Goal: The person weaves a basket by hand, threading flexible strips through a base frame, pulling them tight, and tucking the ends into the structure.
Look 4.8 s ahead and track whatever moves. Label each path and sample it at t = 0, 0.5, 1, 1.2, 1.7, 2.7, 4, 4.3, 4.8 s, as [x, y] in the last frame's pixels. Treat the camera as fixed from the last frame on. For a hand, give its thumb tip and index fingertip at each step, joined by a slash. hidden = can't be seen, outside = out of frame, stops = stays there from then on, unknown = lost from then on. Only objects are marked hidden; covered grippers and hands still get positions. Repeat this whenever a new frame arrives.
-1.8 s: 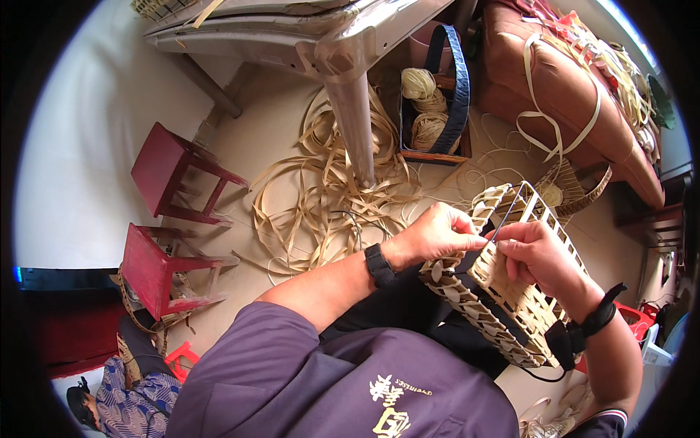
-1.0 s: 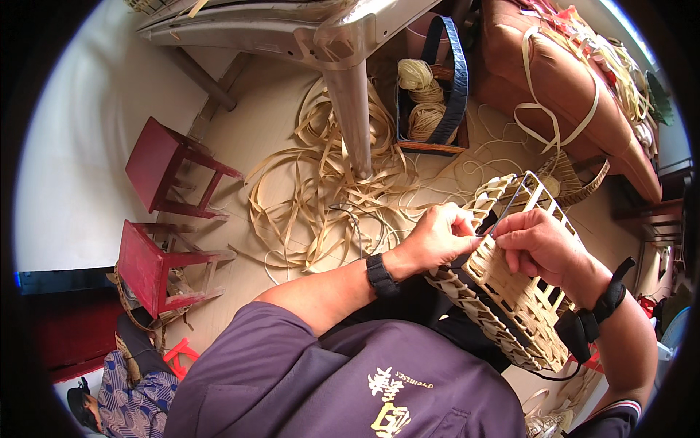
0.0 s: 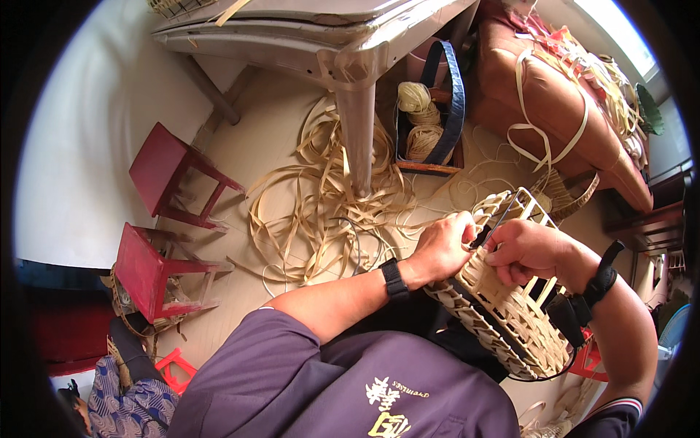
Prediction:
woven basket with wire frame: [509, 291] [510, 291] [531, 284] [531, 282] [519, 279] [515, 284] [511, 283] [511, 284] [516, 283]
flat tan weaving strip: [482, 252] [480, 250] [541, 223] [554, 212] [552, 226] [490, 225] [492, 234] [489, 233] [496, 234]
flat tan weaving strip: hidden hidden hidden hidden [495, 135] [475, 138] [498, 125] [494, 165] [494, 145]
left hand: [480, 258]/[475, 247] [482, 250]/[475, 242] [516, 253]/[506, 246] [511, 233]/[504, 230] [487, 234]/[484, 240] [496, 246]/[493, 246] [490, 242]/[492, 249] [489, 241]/[489, 248] [499, 249]/[503, 241]
right hand: [495, 262]/[495, 269] [493, 258]/[500, 270] [573, 226]/[577, 219] [608, 174]/[612, 175] [588, 141]/[592, 105] [506, 245]/[500, 239] [511, 257]/[509, 242] [504, 255]/[505, 243] [511, 249]/[520, 243]

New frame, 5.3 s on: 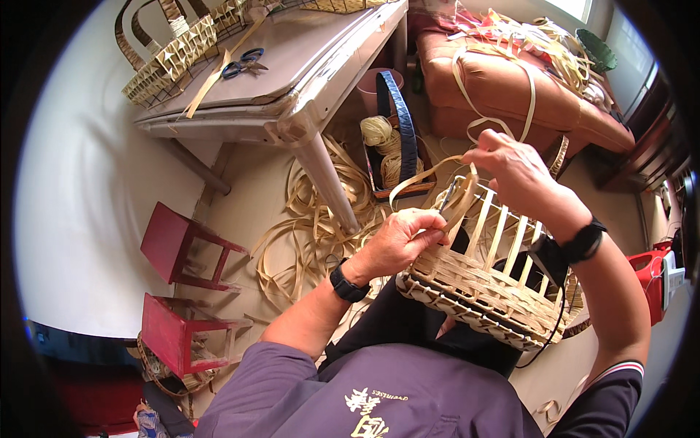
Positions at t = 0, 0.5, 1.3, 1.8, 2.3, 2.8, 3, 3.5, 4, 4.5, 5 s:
woven basket with wire frame: [489, 263] [490, 267] [501, 267] [498, 271] [501, 268] [502, 267] [503, 267] [505, 268] [503, 267] stops
flat tan weaving strip: [459, 214] [474, 231] [460, 246] [472, 237] [482, 250] [488, 251] [492, 253] [492, 250] [514, 251] [503, 258] [505, 262]
flat tan weaving strip: [427, 173] [453, 187] [458, 182] [457, 175] [460, 171] [459, 172] [457, 170] [461, 173] [443, 161] [437, 153] [428, 159]
left hand: [451, 244]/[452, 242] [458, 254]/[458, 250] [453, 258]/[453, 256] [459, 262]/[456, 258] [467, 263]/[462, 259] [469, 262]/[464, 260] [472, 263]/[468, 260] [471, 262]/[466, 258] [471, 262]/[467, 259] [465, 260]/[461, 256] [459, 265]/[455, 261]
right hand: [503, 191]/[480, 178] [498, 227]/[495, 224] [481, 261]/[472, 243] [516, 242]/[502, 233] [517, 273]/[512, 262] [527, 268]/[523, 257] [538, 269]/[541, 263] [528, 253]/[525, 244] [573, 254]/[571, 251] [558, 291]/[556, 284] [574, 275]/[575, 268]

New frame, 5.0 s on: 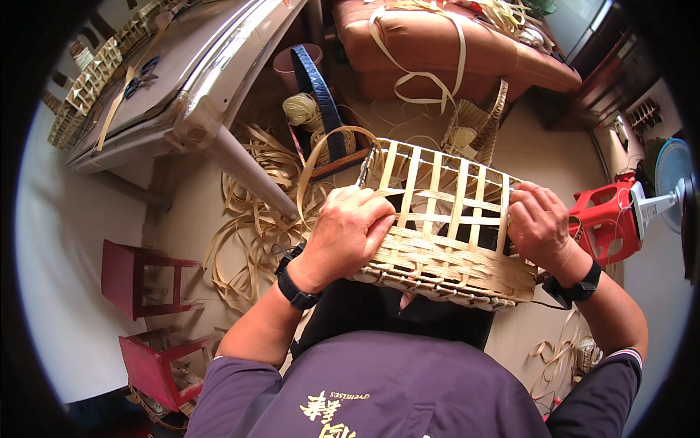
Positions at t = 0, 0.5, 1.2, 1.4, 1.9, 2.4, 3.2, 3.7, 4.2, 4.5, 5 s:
woven basket with wire frame: [443, 226] [446, 229] [435, 228] [433, 226] [425, 224] [421, 223] [422, 230] [418, 221] [414, 219] [411, 220] [413, 228]
flat tan weaving strip: [448, 219] [460, 230] [450, 234] [448, 234] [440, 230] [434, 232] [434, 240] [466, 239] [464, 228] [465, 226] [548, 258]
flat tan weaving strip: [345, 129] [336, 139] [329, 141] [330, 141] [323, 140] [320, 142] [408, 224] [418, 218] [426, 203] [435, 209] hidden
left hand: [399, 232]/[394, 229] [386, 233]/[382, 230] [367, 232]/[362, 230] [361, 232]/[356, 231] [349, 230]/[343, 230] [339, 231]/[336, 231] [359, 237]/[358, 233] [372, 220]/[374, 211] [506, 212]/[499, 206] [501, 230]/[505, 215] [506, 256]/[502, 248]
right hand: [528, 220]/[528, 212] [540, 262]/[547, 262] [523, 268]/[520, 262] [517, 270]/[518, 266] [517, 260]/[512, 259] [512, 260]/[506, 262] [530, 279]/[536, 281] [560, 263]/[562, 266] [517, 237]/[516, 227] [500, 239]/[503, 240] [600, 286]/[594, 286]

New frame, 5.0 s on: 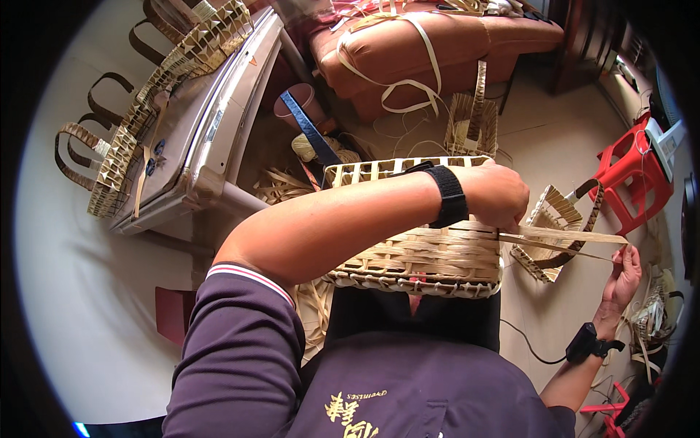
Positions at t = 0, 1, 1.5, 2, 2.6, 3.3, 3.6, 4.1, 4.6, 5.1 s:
woven basket with wire frame: [416, 235] [416, 234] [415, 229] [415, 229] [421, 231] [429, 229] [428, 229] [424, 230] [426, 227] [431, 228]
flat tan weaving strip: [558, 235] [570, 242] [573, 237] [573, 264] [425, 232] stops
flat tan weaving strip: hidden hidden hidden [404, 220] [387, 215] [395, 215] [367, 212] [460, 217] [421, 210] [420, 209]
left hand: [519, 243]/[514, 235] [525, 248]/[521, 241] [577, 241]/[581, 221] [387, 188]/[396, 165] [339, 214]/[345, 200] [354, 194]/[347, 196] [295, 163]/[302, 155] [335, 215]/[337, 203] [357, 196]/[362, 188] [360, 206]/[359, 203]
right hand: [636, 250]/[629, 252] [636, 247]/[631, 251] [544, 226]/[533, 235] [648, 262]/[641, 260] [542, 229]/[544, 227] [544, 233]/[551, 233] [550, 233]/[557, 235] [655, 257]/[656, 251] [550, 233]/[544, 218] [539, 233]/[542, 229]

